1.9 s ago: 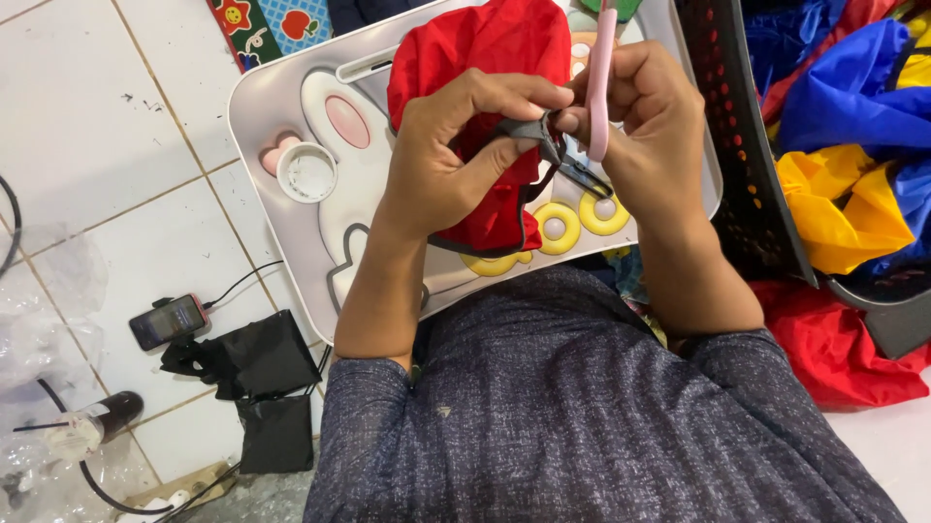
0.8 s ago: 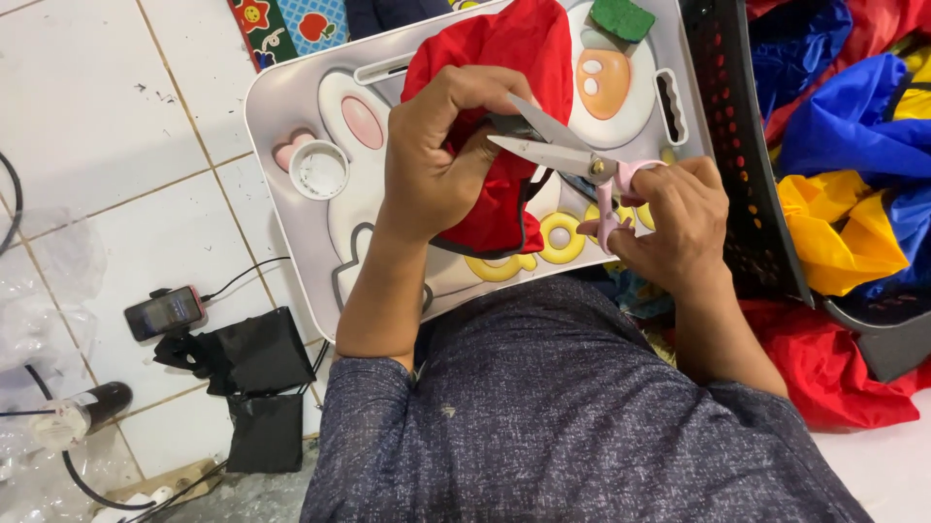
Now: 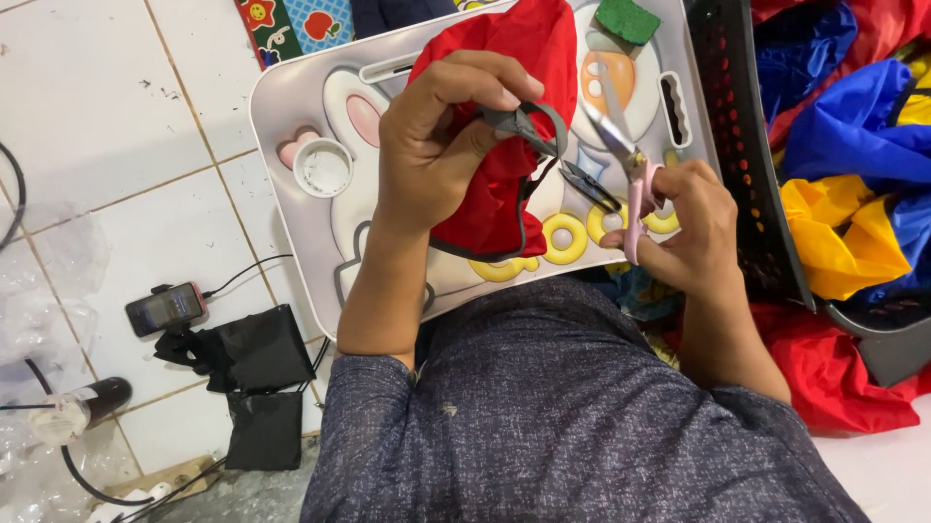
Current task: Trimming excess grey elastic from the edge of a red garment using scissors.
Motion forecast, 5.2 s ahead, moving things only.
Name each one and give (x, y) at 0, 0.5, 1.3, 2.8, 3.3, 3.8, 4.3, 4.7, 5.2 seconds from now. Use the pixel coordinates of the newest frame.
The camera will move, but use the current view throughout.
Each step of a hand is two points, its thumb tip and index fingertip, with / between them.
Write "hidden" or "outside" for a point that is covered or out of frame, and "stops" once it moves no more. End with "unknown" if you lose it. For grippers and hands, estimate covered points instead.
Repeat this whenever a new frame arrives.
red garment with grey elastic trim: (498, 123) (497, 147) (498, 150) (500, 160) (517, 137) (528, 125) stops
pink-handled scissors: (634, 160) (597, 187) (601, 181) (599, 175) (703, 102) (663, 53) (659, 56) (673, 57) (726, 78)
left hand: (517, 124)/(504, 108) (509, 128)/(499, 119) (512, 131)/(501, 121) (523, 145)/(516, 125) (556, 159)/(549, 128) (535, 141)/(542, 131) (517, 141)/(522, 147) (521, 164)/(525, 140) (492, 86)/(479, 94)
right hand: (594, 243)/(643, 189) (593, 258)/(622, 209) (589, 222)/(626, 209) (587, 200)/(626, 210) (576, 191)/(653, 150) (596, 146)/(630, 93) (595, 147)/(622, 98) (603, 138)/(635, 95) (594, 130)/(656, 113)

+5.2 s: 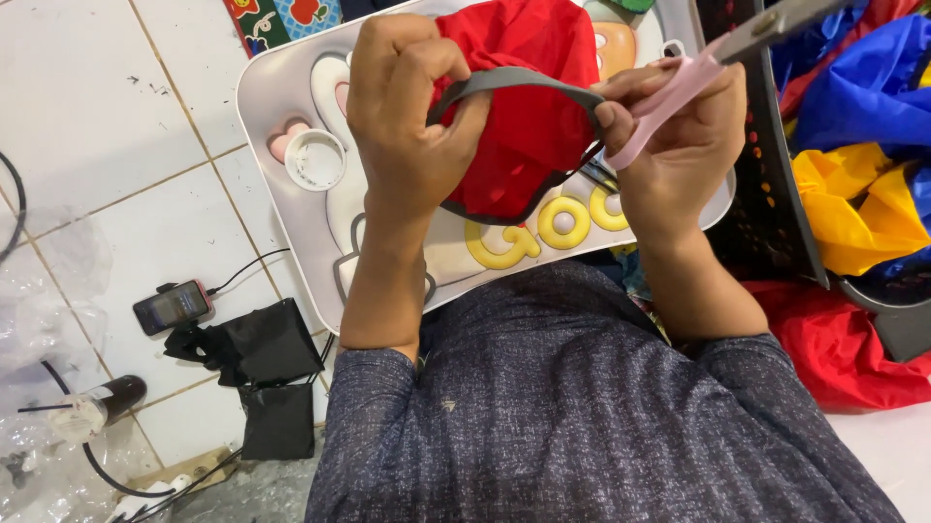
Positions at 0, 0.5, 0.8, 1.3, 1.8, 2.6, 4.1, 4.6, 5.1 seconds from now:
red garment with grey elastic trim: (516, 105) (520, 98) (516, 97) (511, 96) (499, 92) (521, 95) (516, 106) (510, 115) (516, 115)
pink-handled scissors: (735, 46) (717, 56) (687, 28) (713, 45) (653, 108) (632, 108) stops
left hand: (481, 67)/(465, 77) (498, 99)/(481, 82) (491, 99)/(480, 77) (468, 77)/(458, 53) (428, 107)/(451, 72) (530, 143)/(537, 126) (436, 121)/(425, 148) (413, 133)/(380, 160) (411, 136)/(374, 153)
right hand: (592, 110)/(658, 89) (582, 135)/(646, 108) (614, 130)/(651, 94) (651, 138)/(686, 107) (680, 154)/(692, 148) (565, 178)/(586, 137) (611, 125)/(629, 144) (632, 116)/(686, 158) (672, 107)/(704, 143)

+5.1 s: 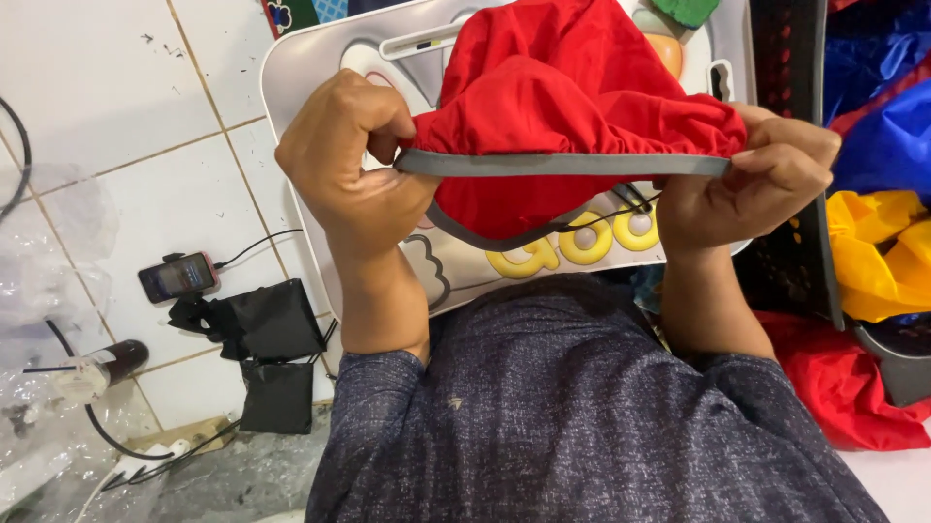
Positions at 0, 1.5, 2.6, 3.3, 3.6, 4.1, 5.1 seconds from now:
red garment with grey elastic trim: (560, 109) (498, 104) (470, 136) (406, 161) (406, 163) (403, 167) (421, 170)
left hand: (447, 120)/(410, 136) (279, 128)/(299, 132) (342, 189)/(335, 213) (305, 215)/(287, 222) (307, 224)/(292, 236) (294, 215)/(275, 248) (423, 211)/(417, 209)
right hand: (721, 117)/(751, 159) (660, 106)/(644, 121) (531, 128)/(536, 135) (484, 131)/(502, 114) (506, 143)/(505, 163) (538, 135)/(542, 166) (500, 178)/(506, 172)

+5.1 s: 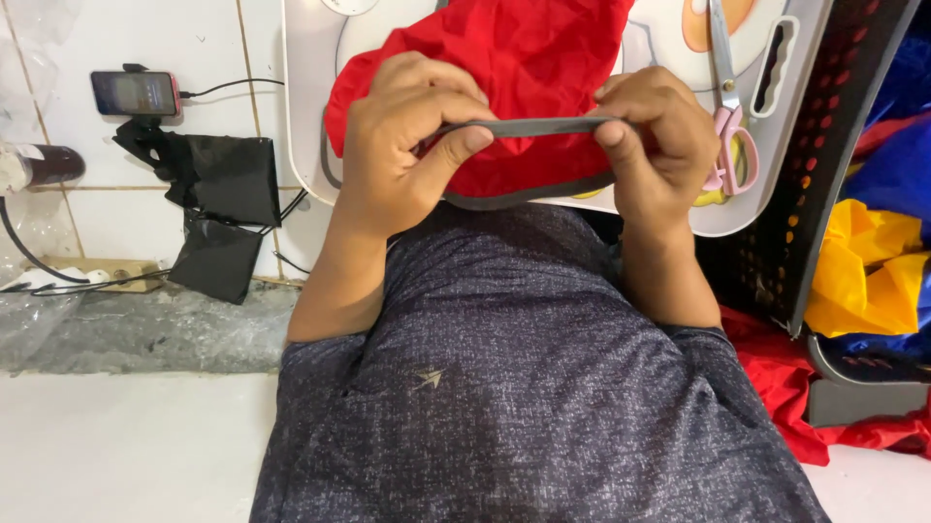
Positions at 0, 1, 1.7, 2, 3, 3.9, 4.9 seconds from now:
red garment with grey elastic trim: (509, 80) (481, 78) (503, 80) (507, 83) (506, 95) (522, 71) outside
left hand: (501, 133)/(492, 129) (503, 127)/(505, 110) (433, 96)/(421, 138) (420, 92)/(410, 134) (374, 59)/(387, 71) (437, 78)/(438, 100) (468, 48)/(445, 52)
right hand: (595, 123)/(600, 118) (529, 116)/(542, 76) (652, 86)/(648, 115) (675, 88)/(669, 121) (644, 49)/(638, 55) (637, 57)/(643, 75) (668, 6)/outside

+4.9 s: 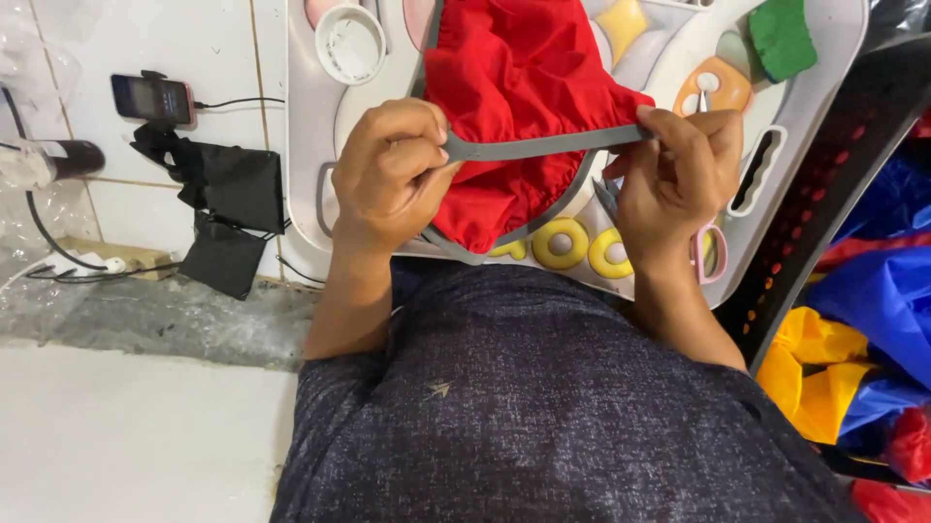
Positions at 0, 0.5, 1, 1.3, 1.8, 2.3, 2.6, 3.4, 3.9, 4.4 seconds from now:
red garment with grey elastic trim: (516, 109) (528, 68) (522, 94) (532, 105) (530, 128) (539, 141) (522, 146) (508, 153) stops
pink-handled scissors: (706, 189) (706, 189) (706, 189) (706, 189) (706, 189) (719, 185) (718, 174) (698, 223) (574, 229) (576, 227)
left hand: (459, 144)/(433, 158) (471, 131)/(467, 83) (501, 159)/(483, 132) (503, 181)/(508, 182) (537, 207)/(530, 178) (506, 192)/(498, 176) (496, 193)/(488, 179) (495, 207)/(495, 186) (493, 202)/(500, 185) (499, 199)/(495, 183)
right hand: (648, 124)/(644, 112) (631, 110)/(650, 96) (536, 170)/(571, 154) (550, 180)/(563, 179) (529, 193)/(537, 191) (708, 219)/(726, 226) (693, 247)/(718, 250) (637, 292)/(668, 255) (562, 279)/(603, 259) (571, 271)/(607, 256)

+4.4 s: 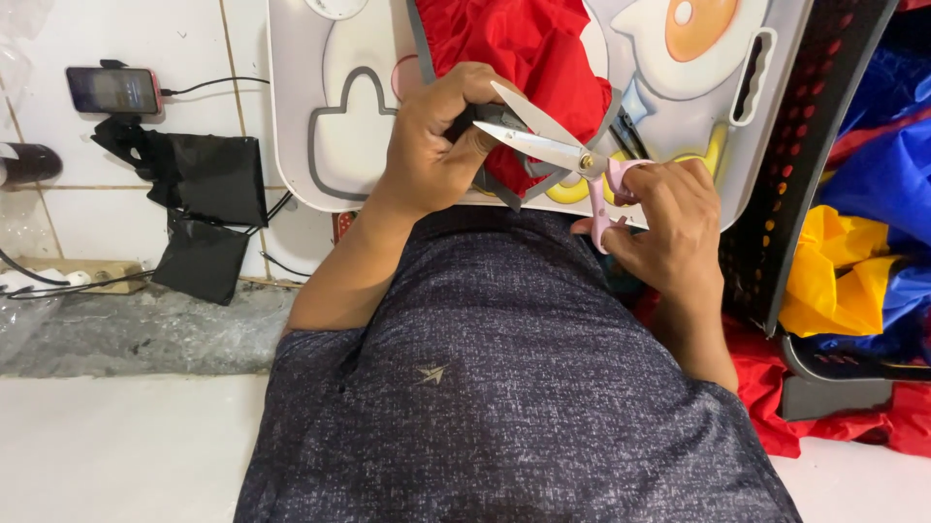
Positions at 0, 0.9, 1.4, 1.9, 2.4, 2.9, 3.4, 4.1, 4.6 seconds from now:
red garment with grey elastic trim: (524, 70) (514, 71) (517, 74) (515, 71) (515, 72) (512, 73) (509, 72) (500, 73) (500, 73)
pink-handled scissors: (588, 163) (614, 160) (592, 173) (587, 171) (594, 172) (598, 175) (604, 175) (606, 168) (594, 177)
left hand: (517, 128)/(513, 109) (514, 135)/(517, 118) (511, 142)/(520, 119) (504, 148)/(516, 123) (502, 145)/(511, 121) (499, 147)/(508, 125) (502, 137)/(503, 122) stops
right hand: (584, 212)/(623, 188) (581, 216)/(635, 189) (577, 218)/(623, 200) (585, 197)/(617, 194) (589, 204)/(628, 199) (593, 207)/(633, 196) (602, 201)/(643, 200) (606, 200)/(643, 197) (598, 201)/(633, 199)

